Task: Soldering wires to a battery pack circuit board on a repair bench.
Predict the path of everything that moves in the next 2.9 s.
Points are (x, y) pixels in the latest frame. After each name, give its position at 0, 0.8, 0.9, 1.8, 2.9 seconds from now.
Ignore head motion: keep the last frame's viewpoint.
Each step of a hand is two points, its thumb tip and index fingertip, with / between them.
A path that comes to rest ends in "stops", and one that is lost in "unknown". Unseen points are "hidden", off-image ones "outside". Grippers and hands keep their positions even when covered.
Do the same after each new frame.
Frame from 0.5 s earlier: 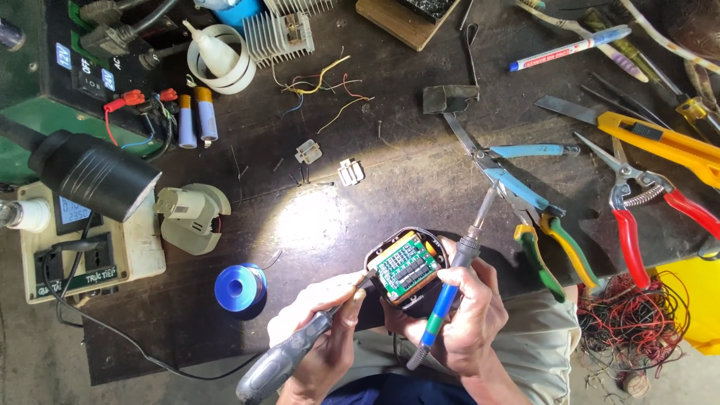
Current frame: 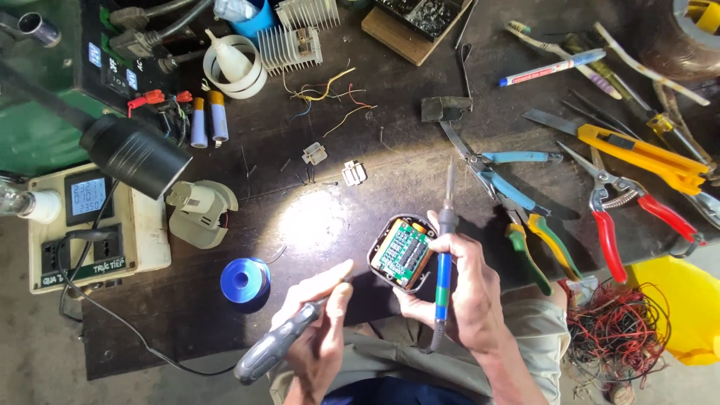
battery pack with green circuit board: (403, 253) (397, 249) (397, 241) (406, 233) (414, 253)
black-handled screwdriver: (288, 333) (315, 278) (286, 239) stops
soldering iron with blue and green handle: (443, 264) (459, 272) (457, 255) (526, 335) (500, 358)
left hand: (342, 286)/(343, 272) (300, 263)/(320, 231) (338, 283)/(345, 236) (394, 281)/(380, 192) (430, 289)/(370, 226)
right hand: (399, 295)/(439, 244) (401, 298)/(446, 253) (411, 290)/(440, 238) (560, 332)/(534, 331) (484, 354)/(498, 351)

